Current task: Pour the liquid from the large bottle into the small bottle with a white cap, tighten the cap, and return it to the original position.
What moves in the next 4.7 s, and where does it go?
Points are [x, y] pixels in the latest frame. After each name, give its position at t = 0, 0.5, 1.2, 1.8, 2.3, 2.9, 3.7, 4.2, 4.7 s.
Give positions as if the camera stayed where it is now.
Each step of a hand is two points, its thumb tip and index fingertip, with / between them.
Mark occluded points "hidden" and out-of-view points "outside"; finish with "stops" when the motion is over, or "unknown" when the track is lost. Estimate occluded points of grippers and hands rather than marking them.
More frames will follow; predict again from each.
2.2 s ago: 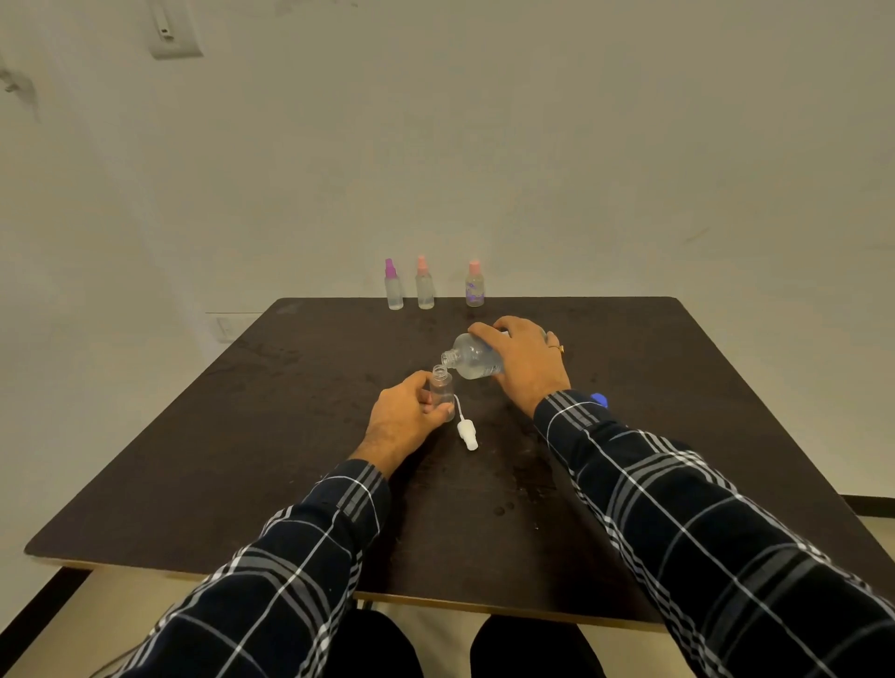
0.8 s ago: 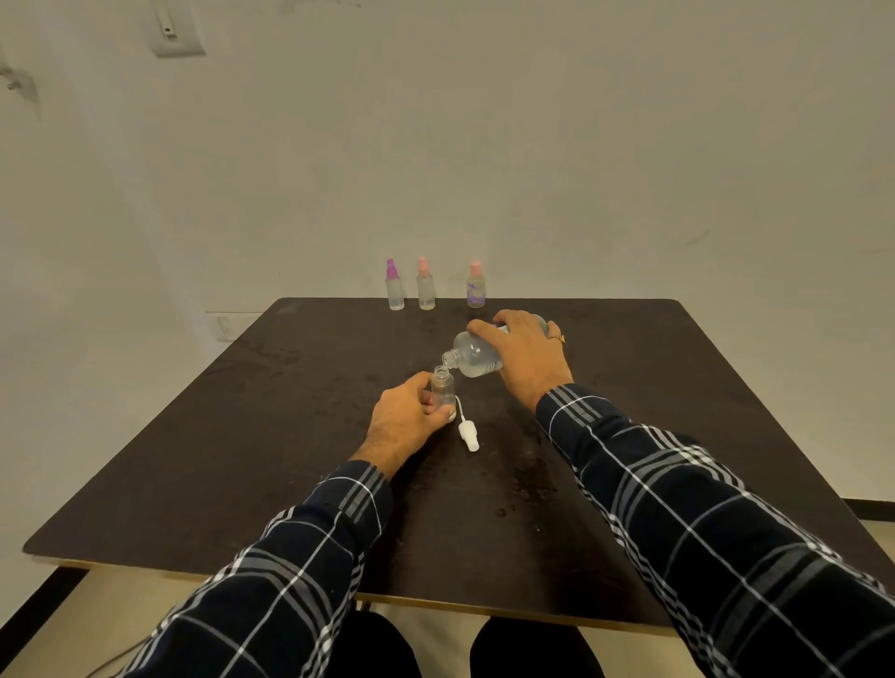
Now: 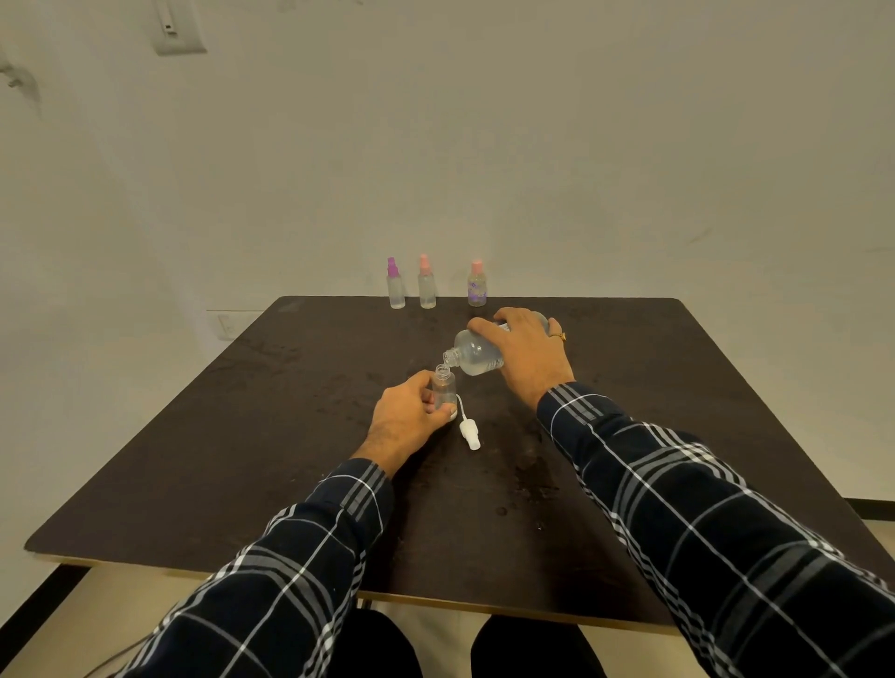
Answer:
right hand: [497, 366]/[475, 323] [498, 366]/[476, 322] [500, 362]/[474, 319] [499, 364]/[475, 321] [499, 364]/[474, 320] [500, 362]/[475, 318] [499, 363]/[474, 319] [497, 369]/[478, 325] [479, 373]/[505, 327]

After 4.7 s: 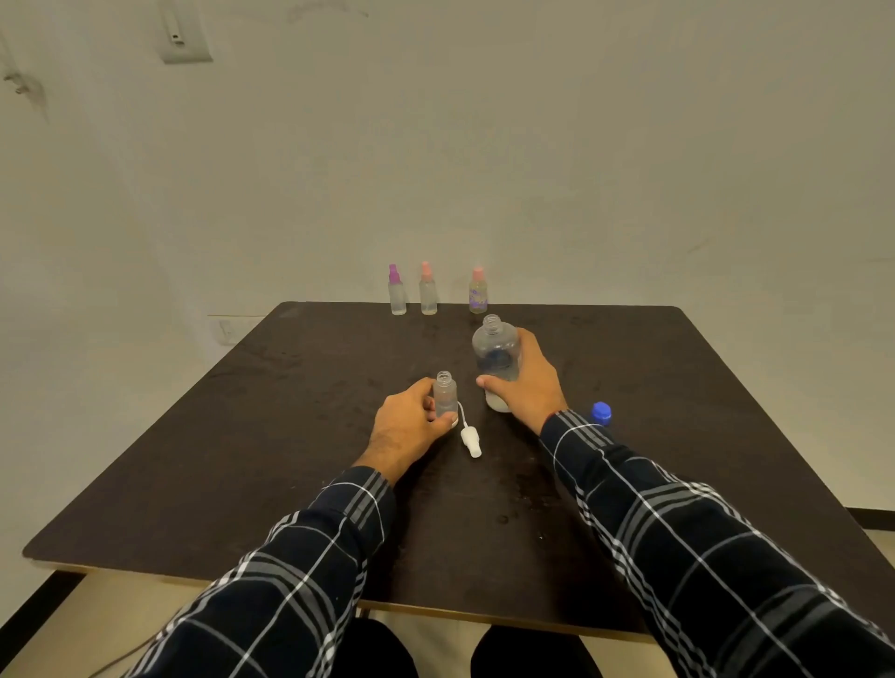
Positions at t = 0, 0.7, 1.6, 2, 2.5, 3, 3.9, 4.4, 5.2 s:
white spray cap with tube: [471, 440] [467, 436] [495, 362] [482, 372] [445, 371] stops
right hand: [480, 380]/[506, 334] [458, 436]/[478, 432] [505, 391]/[501, 349] [493, 391]/[482, 352] [452, 378]/[440, 360] [447, 372]/[442, 363] [433, 372]/[448, 359] [442, 376]/[448, 375] [431, 373]/[455, 378]

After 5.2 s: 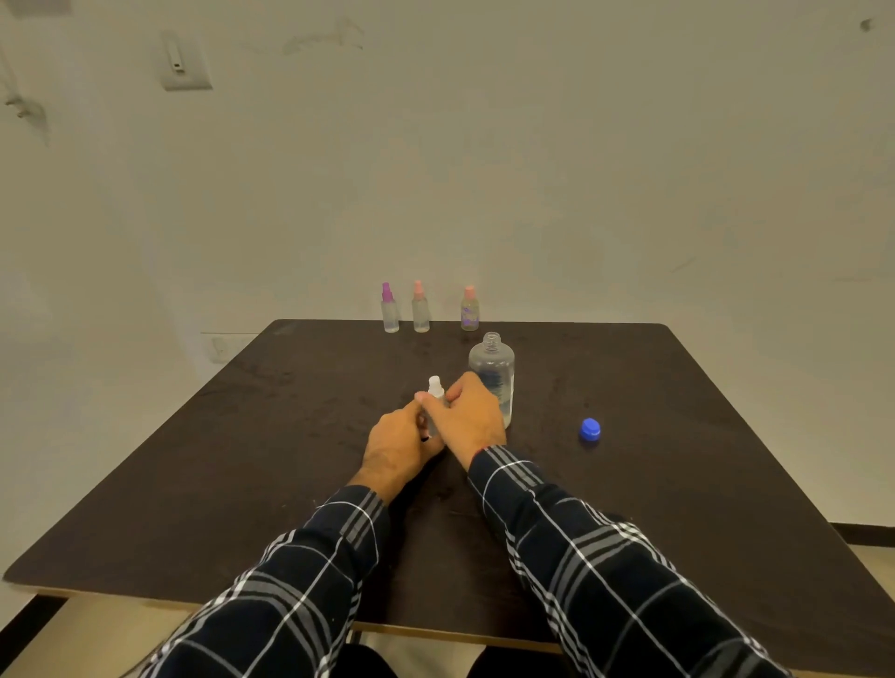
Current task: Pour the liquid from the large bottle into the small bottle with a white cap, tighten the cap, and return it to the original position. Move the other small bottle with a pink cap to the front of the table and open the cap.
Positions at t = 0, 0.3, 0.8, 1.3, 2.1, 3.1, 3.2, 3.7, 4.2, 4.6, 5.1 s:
large clear bottle: [494, 379] [494, 379] [494, 379] [494, 379] [494, 379] [501, 328] [500, 328] [496, 329] [494, 333] stops
small clear bottle: [429, 422] [431, 424] [435, 423] [433, 426] [441, 419] [448, 321] [451, 319] stops
white spray cap with tube: [435, 387] [436, 390] [436, 390] [435, 392] [440, 391] [446, 299] [449, 297] [452, 289] stops
left hand: [447, 432]/[430, 406] [448, 434]/[434, 409] [448, 432]/[434, 411] [447, 434]/[432, 412] [450, 431]/[436, 410] [455, 333]/[439, 322] [457, 328]/[442, 318] [455, 315]/[444, 310] [456, 315]/[441, 306] [476, 313]/[468, 279] [475, 297]/[467, 293]
right hand: [423, 391]/[447, 395] [432, 397]/[443, 397] [430, 401]/[449, 400] [423, 400]/[445, 399] [473, 406]/[535, 390] [477, 372]/[509, 352] stops

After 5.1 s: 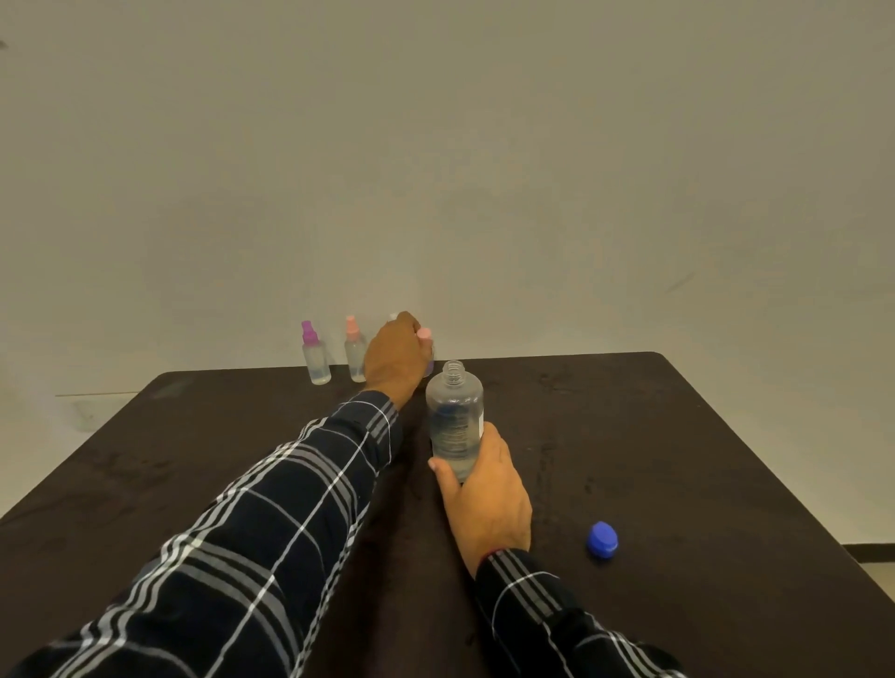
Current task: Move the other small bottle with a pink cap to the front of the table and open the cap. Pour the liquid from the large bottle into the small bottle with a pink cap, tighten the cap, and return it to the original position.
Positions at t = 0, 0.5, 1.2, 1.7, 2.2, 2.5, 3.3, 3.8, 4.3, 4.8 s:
large clear bottle: [456, 422] [460, 446] [475, 547] [475, 547] [475, 547] [475, 547] [475, 547] [475, 547] [446, 502] [438, 512]
small bottle with purple label: [428, 361] [388, 474] [375, 551] [358, 543] [353, 549] [355, 547] [367, 542] [377, 532] stops
pink screw cap: [424, 335] [376, 424] [370, 504] [368, 503] [365, 503] [367, 497] [397, 493] [418, 594] [424, 591] [424, 591]
left hand: [427, 334]/[416, 330] [385, 429]/[374, 421] [389, 558]/[383, 484] [382, 554]/[369, 524] [367, 542]/[373, 529] [367, 546]/[371, 531] [395, 560]/[374, 528] [391, 550]/[367, 513] [393, 548]/[369, 510] [391, 550]/[375, 497]
right hand: [436, 454]/[486, 416] [435, 487]/[473, 448] [406, 566]/[423, 528] [358, 511]/[366, 509] [352, 516]/[368, 478] [354, 509]/[370, 499] [390, 519]/[393, 486] [431, 557]/[454, 528] [424, 513]/[459, 436] [442, 519]/[434, 448]

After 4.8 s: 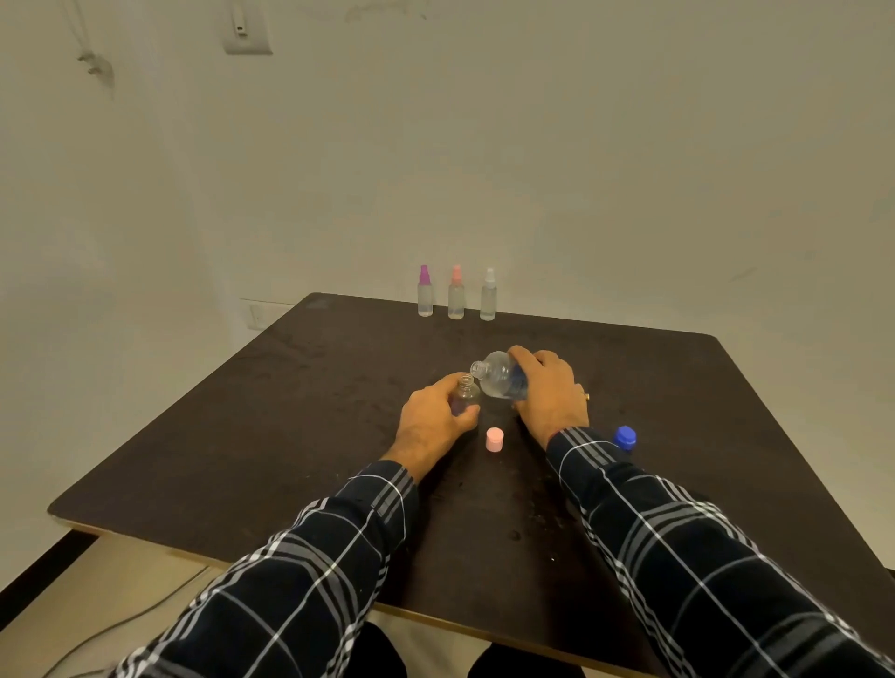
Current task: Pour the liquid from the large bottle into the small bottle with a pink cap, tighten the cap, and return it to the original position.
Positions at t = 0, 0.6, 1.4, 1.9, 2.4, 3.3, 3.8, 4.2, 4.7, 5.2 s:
large clear bottle: [516, 377] [515, 370] [517, 359] stops
right hand: [511, 402]/[513, 354] [513, 384]/[510, 343] [521, 380]/[507, 332] [520, 376]/[505, 328] stops

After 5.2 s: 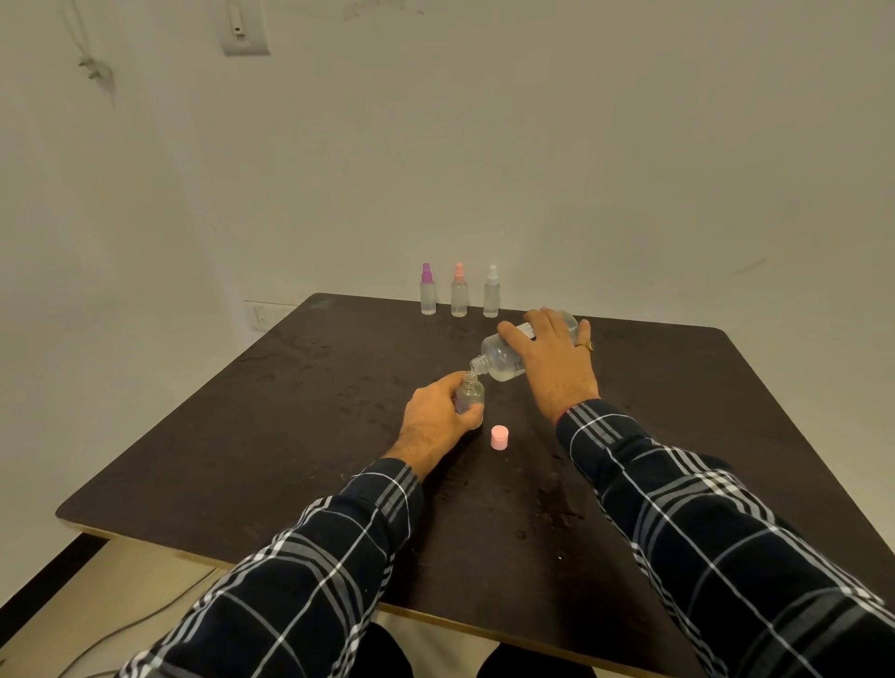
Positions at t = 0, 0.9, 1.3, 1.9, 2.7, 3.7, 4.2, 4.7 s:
large clear bottle: [519, 351] [519, 351] [518, 351] [520, 350] [523, 355] [536, 366] stops
pink screw cap: [499, 438] [499, 438] [499, 438] [499, 438] [499, 438] [501, 434] [469, 372] [469, 369]
right hand: [525, 371]/[505, 323] [526, 371]/[507, 324] [523, 372]/[506, 324] [525, 372]/[507, 325] [526, 373]/[514, 330] [492, 434]/[505, 434] [475, 384]/[470, 359] [454, 368]/[483, 368]

